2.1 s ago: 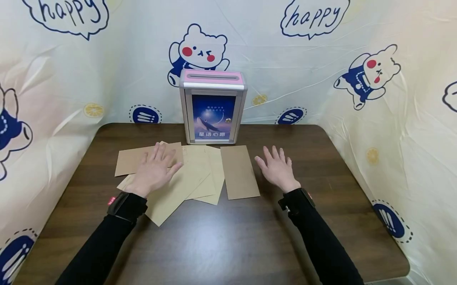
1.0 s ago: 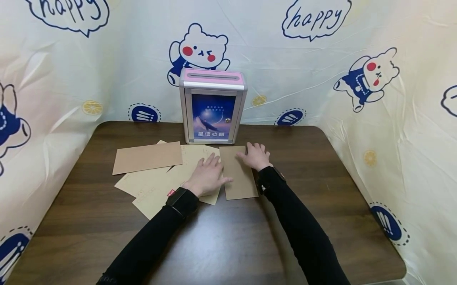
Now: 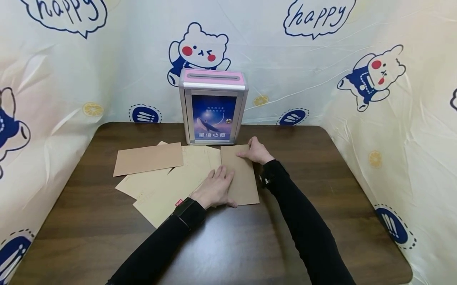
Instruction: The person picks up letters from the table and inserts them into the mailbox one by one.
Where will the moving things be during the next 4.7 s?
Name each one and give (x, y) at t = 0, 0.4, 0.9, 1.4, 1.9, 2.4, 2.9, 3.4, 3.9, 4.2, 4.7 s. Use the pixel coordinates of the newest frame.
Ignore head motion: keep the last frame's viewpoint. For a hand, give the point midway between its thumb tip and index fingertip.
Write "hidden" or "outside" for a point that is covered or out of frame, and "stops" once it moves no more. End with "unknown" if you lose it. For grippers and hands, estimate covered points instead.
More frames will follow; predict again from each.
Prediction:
brown envelope: (239, 173) (242, 168) (244, 160) (241, 147) (223, 139) (213, 139) (215, 120) (213, 71) (212, 45) stops
left hand: (234, 188) (234, 183) (228, 163) (223, 163) (210, 144) (197, 124) (198, 104) (197, 71) (196, 61) stops
right hand: (242, 150) (251, 141) (258, 135) (259, 132) (237, 138) (230, 153) (233, 136) (236, 72) (226, 28) stops

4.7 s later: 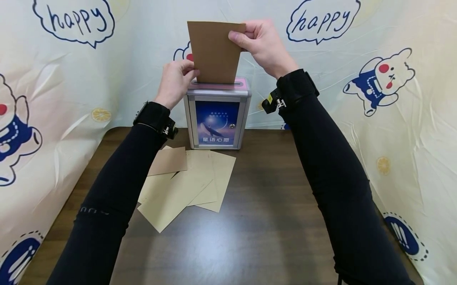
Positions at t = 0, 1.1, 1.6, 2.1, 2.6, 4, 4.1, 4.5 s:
brown envelope: (216, 54) (216, 75) (217, 79) hidden hidden hidden hidden hidden
left hand: (198, 69) (199, 63) (203, 75) (196, 78) (177, 99) (173, 181) (173, 183) (170, 189)
right hand: (226, 34) (225, 62) (227, 73) (228, 78) (220, 97) (191, 180) (192, 180) (197, 181)

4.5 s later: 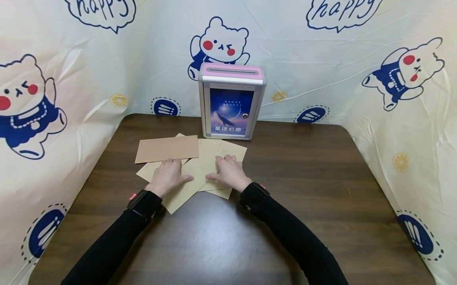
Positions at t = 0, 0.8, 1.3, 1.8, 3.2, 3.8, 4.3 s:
pale tan envelope: (191, 177) (192, 177) (199, 177) (211, 165) (223, 144) (227, 129) (234, 84)
left hand: (183, 175) (184, 175) (189, 169) (193, 167) (209, 131) (213, 118) (215, 81)
right hand: (209, 169) (213, 171) (217, 159) (228, 150) (238, 160) (248, 142) (259, 87)

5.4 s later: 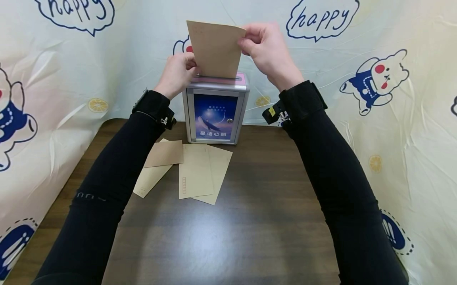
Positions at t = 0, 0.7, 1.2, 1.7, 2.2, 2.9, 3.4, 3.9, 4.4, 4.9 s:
pale tan envelope: (216, 51) (215, 68) (216, 70) (218, 75) hidden hidden hidden hidden hidden hidden
brown envelope: (164, 154) (164, 154) (164, 154) (164, 154) (164, 154) (164, 154) (164, 154) (164, 154) (145, 158) (148, 161)
left hand: (200, 64) (201, 51) (201, 59) (203, 69) (197, 62) (152, 82) (144, 123) (141, 144) (137, 151) (138, 154)
right hand: (234, 38) (227, 61) (231, 61) (230, 70) (223, 70) (197, 88) (172, 111) (166, 138) (169, 149) (179, 150)

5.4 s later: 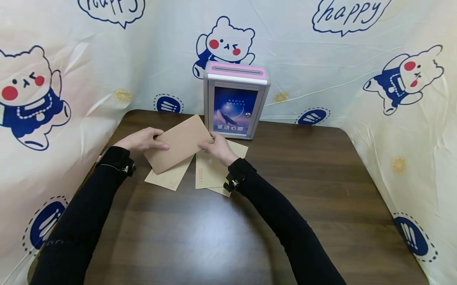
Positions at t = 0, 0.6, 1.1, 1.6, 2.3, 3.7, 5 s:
brown envelope: (179, 143) (195, 132) (198, 148) (211, 155) (223, 141) (248, 37) (248, 50)
left hand: (162, 145) (173, 143) (196, 136) (210, 131) (221, 122) (230, 55) (223, 26)
right hand: (199, 138) (209, 126) (215, 150) (223, 167) (240, 149) (263, 26) (255, 35)

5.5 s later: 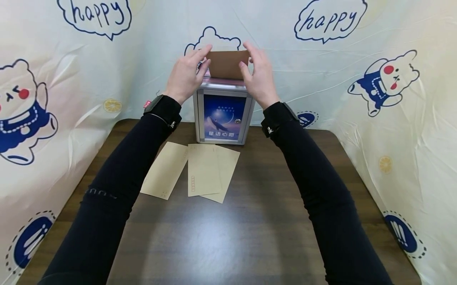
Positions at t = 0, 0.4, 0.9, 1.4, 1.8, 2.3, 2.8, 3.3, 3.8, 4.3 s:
left hand: (209, 51) (214, 62) (209, 70) (189, 80) (173, 109) (161, 147) (158, 160) (155, 165) (153, 158) (153, 156)
right hand: (241, 50) (242, 58) (235, 72) (205, 93) (184, 122) (176, 140) (175, 145) (175, 150) (178, 140) (174, 142)

